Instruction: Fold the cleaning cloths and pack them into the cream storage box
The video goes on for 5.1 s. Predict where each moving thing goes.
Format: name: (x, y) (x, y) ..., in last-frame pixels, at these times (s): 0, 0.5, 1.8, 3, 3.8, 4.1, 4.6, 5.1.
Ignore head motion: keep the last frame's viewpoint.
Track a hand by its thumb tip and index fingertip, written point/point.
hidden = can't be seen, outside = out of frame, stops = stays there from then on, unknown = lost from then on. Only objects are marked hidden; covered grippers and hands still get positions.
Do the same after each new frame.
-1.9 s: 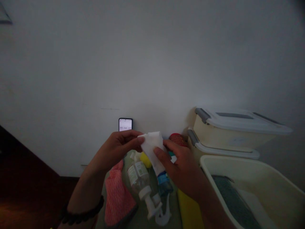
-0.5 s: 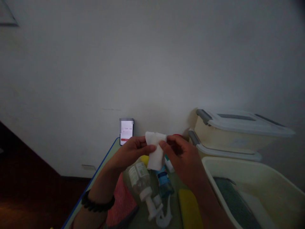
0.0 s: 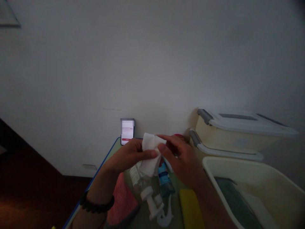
white cleaning cloth: (152, 153) (159, 155) (156, 154) (171, 167) (281, 184) (277, 192) (278, 216) (267, 206)
left hand: (159, 155)/(159, 159) (162, 173)/(162, 170) (157, 143)/(156, 141) (165, 155)/(162, 149) (245, 171)/(236, 164) (228, 169)/(225, 166) (228, 172)/(229, 175) (229, 173)/(230, 176)
right hand: (158, 145)/(156, 138) (164, 140)/(159, 137) (162, 145)/(161, 142) (162, 160)/(165, 153) (257, 174)/(245, 167) (259, 181)/(245, 173) (266, 202)/(253, 198) (256, 191)/(247, 189)

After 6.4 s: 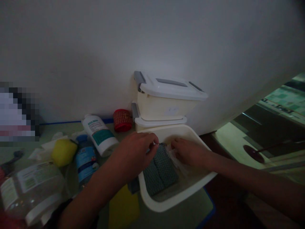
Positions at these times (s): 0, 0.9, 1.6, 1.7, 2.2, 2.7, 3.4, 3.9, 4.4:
clear pump bottle: (34, 192) (34, 192) (34, 192) (34, 192) (34, 192) (34, 192) (34, 192) (45, 193) (32, 196)
white spray trigger head: (84, 218) (84, 218) (84, 218) (84, 218) (84, 218) (84, 218) (84, 218) (84, 218) (67, 225)
left hand: (155, 146)/(157, 148) (155, 146)/(156, 149) (155, 146)/(157, 149) (155, 147)/(157, 149) (136, 148)/(139, 146) (9, 181)/(25, 171) (11, 221)/(46, 179) (34, 210)/(51, 184) (42, 204)/(35, 177)
right hand: (177, 152)/(172, 150) (177, 143)/(171, 142) (181, 155)/(178, 159) (179, 157)/(177, 162) (160, 151)/(163, 154) (46, 197)/(48, 187) (72, 196)/(74, 179) (75, 189)/(77, 171) (79, 173)/(77, 162)

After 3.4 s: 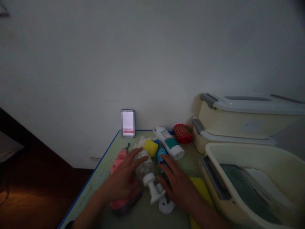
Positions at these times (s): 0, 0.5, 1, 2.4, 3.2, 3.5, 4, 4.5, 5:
clear pump bottle: (145, 168) (146, 168) (144, 167) hidden (142, 157) (144, 158) (132, 155) (136, 155) (137, 155)
white spray trigger head: (166, 205) (166, 205) (162, 197) (147, 161) (158, 144) (158, 146) (154, 150) (165, 145) (160, 145)
left hand: (135, 177)/(149, 158) (140, 177)/(149, 163) (144, 175)/(145, 155) unknown
right hand: (160, 177)/(158, 167) (162, 173)/(159, 161) (166, 161)/(162, 154) (171, 160)/(166, 163) (175, 158)/(170, 149) (171, 163)/(170, 149) (167, 165)/(164, 153) (173, 161)/(172, 147) (165, 167)/(162, 167)

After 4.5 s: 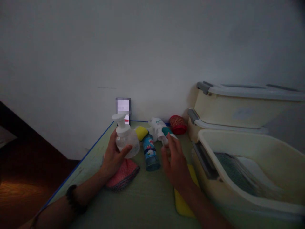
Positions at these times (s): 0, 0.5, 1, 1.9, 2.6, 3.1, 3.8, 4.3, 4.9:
open cream storage box: (254, 173) (254, 173) (254, 173) (254, 173) (254, 173) (254, 173) (254, 173) (254, 173) (240, 150)
clear pump bottle: (127, 140) (129, 140) (131, 140) (129, 139) (126, 137) (125, 121) (144, 116) stops
small yellow-green sponge: (141, 132) (141, 132) (141, 132) (140, 130) (149, 132) (152, 141) (160, 137) (228, 118) outside
left hand: (131, 143)/(121, 128) (132, 142)/(123, 128) (134, 144)/(123, 126) (132, 143)/(126, 129) (133, 144)/(122, 128) (134, 127)/(122, 112) (148, 121)/(145, 112) (189, 136)/(183, 134) (197, 131)/(187, 119)
right hand: (164, 148)/(165, 135) (156, 154)/(154, 154) (164, 151)/(158, 146) (143, 140)/(140, 129) (153, 140)/(153, 133) (158, 148)/(154, 140) (161, 150)/(157, 139) (232, 114)/(221, 113) outside

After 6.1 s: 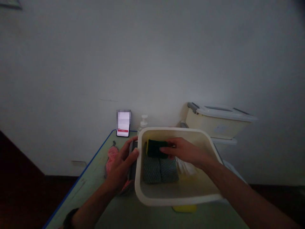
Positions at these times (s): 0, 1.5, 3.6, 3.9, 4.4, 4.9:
open cream storage box: (177, 165) (159, 135) hidden (206, 180) (213, 183) (210, 185)
small yellow-green sponge: (158, 148) (190, 165) stops
large yellow-green sponge: (184, 207) (184, 207) (237, 160) (222, 181) (215, 190) (209, 192)
left hand: (141, 148)/(140, 139) (135, 136)/(133, 127) unknown
right hand: (160, 150)/(162, 153) (199, 141)/(197, 138) (246, 145)/(230, 144) (214, 155)/(207, 160) (211, 183)/(201, 175) (204, 187)/(195, 184)

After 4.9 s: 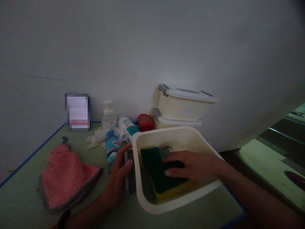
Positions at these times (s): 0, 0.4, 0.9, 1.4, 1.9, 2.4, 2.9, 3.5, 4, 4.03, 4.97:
open cream storage box: (175, 169) (177, 170) (178, 171) (180, 173) (181, 174) (182, 174) (180, 174) (181, 173) (182, 175) (182, 175) (178, 177)
small yellow-green sponge: (151, 156) (151, 156) (151, 156) (151, 156) (149, 157) (149, 156) (151, 157) (151, 160) (154, 157) (154, 157) (159, 156)
large yellow-green sponge: (172, 179) (173, 179) (167, 182) (165, 183) stops
right hand: (167, 175)/(161, 172) (165, 176)/(165, 168) (180, 199)/(158, 170) (166, 184)/(156, 169) (153, 181)/(145, 164) (155, 177)/(146, 152) (166, 192)/(153, 152) (159, 170)/(150, 156) (160, 163)/(156, 151) (160, 162)/(156, 152) (166, 152)/(163, 149)

